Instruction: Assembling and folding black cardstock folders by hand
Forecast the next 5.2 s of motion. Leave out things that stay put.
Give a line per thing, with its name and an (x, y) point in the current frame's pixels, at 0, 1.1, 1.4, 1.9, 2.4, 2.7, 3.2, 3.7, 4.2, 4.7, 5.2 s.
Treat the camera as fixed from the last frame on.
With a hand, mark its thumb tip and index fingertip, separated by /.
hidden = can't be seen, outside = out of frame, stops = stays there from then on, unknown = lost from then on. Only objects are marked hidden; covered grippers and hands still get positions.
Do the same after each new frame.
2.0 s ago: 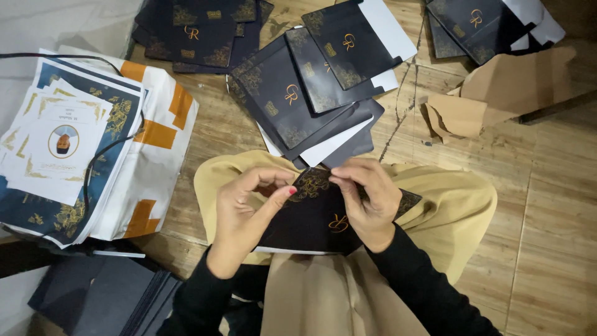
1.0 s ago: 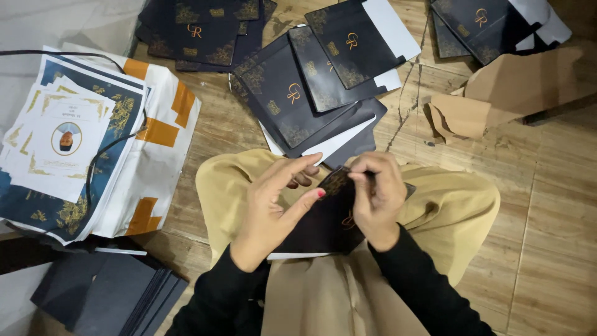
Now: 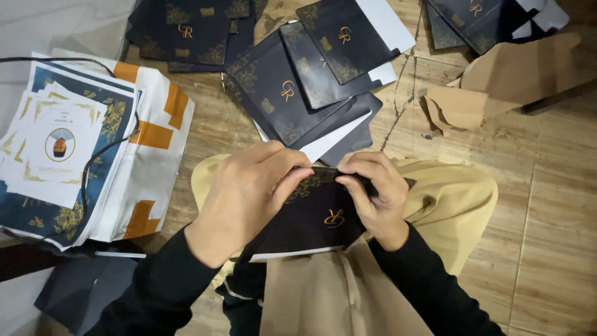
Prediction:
black cardstock folder with gold monogram: (315, 211) (317, 219) (315, 213) (313, 219) (311, 208) (310, 211) (309, 208) (306, 205) (301, 197) (296, 194) (288, 195)
left hand: (311, 169)/(305, 169) (313, 164)/(312, 176) (312, 162)/(303, 173) (322, 171)/(314, 178) (323, 167)/(309, 171) (323, 171)/(311, 175) (325, 170)/(312, 174) (326, 169)/(311, 176) (336, 166)/(320, 171) (350, 170)/(333, 175) (342, 170)/(328, 175)
right hand: (339, 175)/(342, 166) (336, 177)/(341, 172) (339, 177)/(345, 172) (344, 171)/(342, 178) (344, 175)/(350, 166) (346, 171)/(347, 174) (347, 176)/(355, 166) (347, 169)/(351, 170) (355, 169)/(361, 162) (354, 173)/(361, 165) (360, 165)/(366, 162)

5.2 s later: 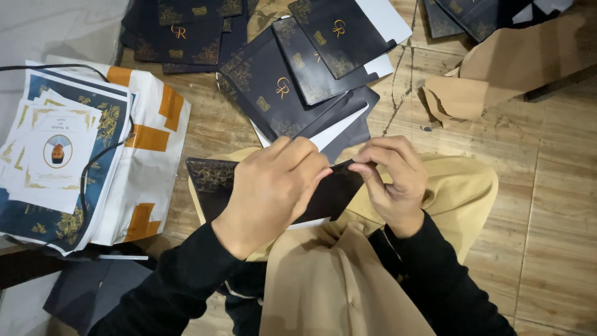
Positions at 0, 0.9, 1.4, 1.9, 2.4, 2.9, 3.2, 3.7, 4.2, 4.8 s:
black cardstock folder with gold monogram: (278, 193) (270, 189) (266, 183) (271, 182) (286, 182) (292, 184) (297, 189) (284, 191) (281, 184) (280, 167)
left hand: (331, 166)/(317, 172) (335, 156)/(326, 165) (335, 156)/(322, 164) (336, 155)/(332, 167) (291, 164)/(288, 166) (289, 184)/(287, 177) (301, 196)/(288, 194) (291, 206)/(285, 199) (285, 193)/(287, 175) (218, 172)/(195, 124)
right hand: (351, 160)/(358, 156) (359, 153)/(363, 150) (361, 156)/(368, 149) (359, 164)/(365, 143) (362, 162)/(356, 151) (366, 158)/(354, 157) (363, 170)/(357, 155) (344, 173)/(336, 162) (333, 167)/(334, 153) (353, 148)/(362, 128)

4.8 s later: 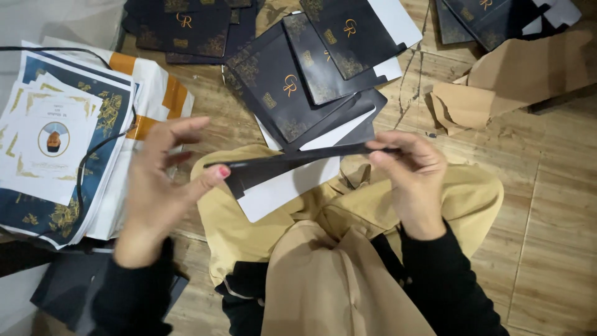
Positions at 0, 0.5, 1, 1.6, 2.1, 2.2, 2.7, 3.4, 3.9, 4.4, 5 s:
black cardstock folder with gold monogram: (294, 168) (336, 152) (343, 156) (305, 167) (315, 167) (318, 162) (319, 163) (325, 161) (314, 156) (314, 152) (312, 148)
left hand: (233, 171)/(212, 120) (285, 157)/(282, 148) (294, 148)/(298, 151) (289, 148)/(304, 139) (332, 167)/(351, 148) (329, 171)/(346, 147) (329, 163)/(345, 140) (358, 176)/(351, 140) (344, 179)/(340, 167) (341, 169)/(356, 160) (340, 168)/(359, 147)
right hand: (370, 154)/(381, 134) (405, 158)/(412, 143) (396, 164)/(405, 151) (374, 205)/(378, 196) (334, 200)/(333, 189) (333, 199)/(333, 192) (334, 196)/(335, 195) (353, 182)/(354, 183) (344, 184)/(347, 185) (344, 181)/(346, 182) (350, 179)/(352, 176)

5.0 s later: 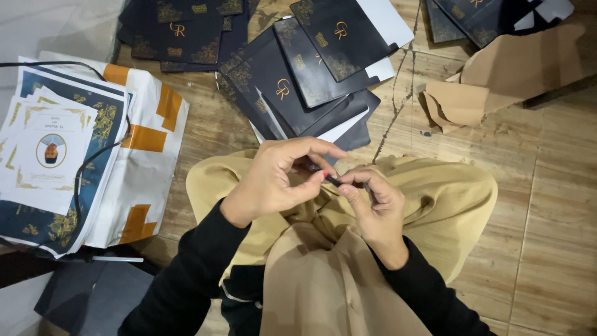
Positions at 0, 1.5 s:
black cardstock folder with gold monogram: (300, 154) (297, 130)
left hand: (327, 173)/(343, 152) (348, 200)/(356, 186)
right hand: (340, 183)/(342, 180) (368, 185)/(371, 184)

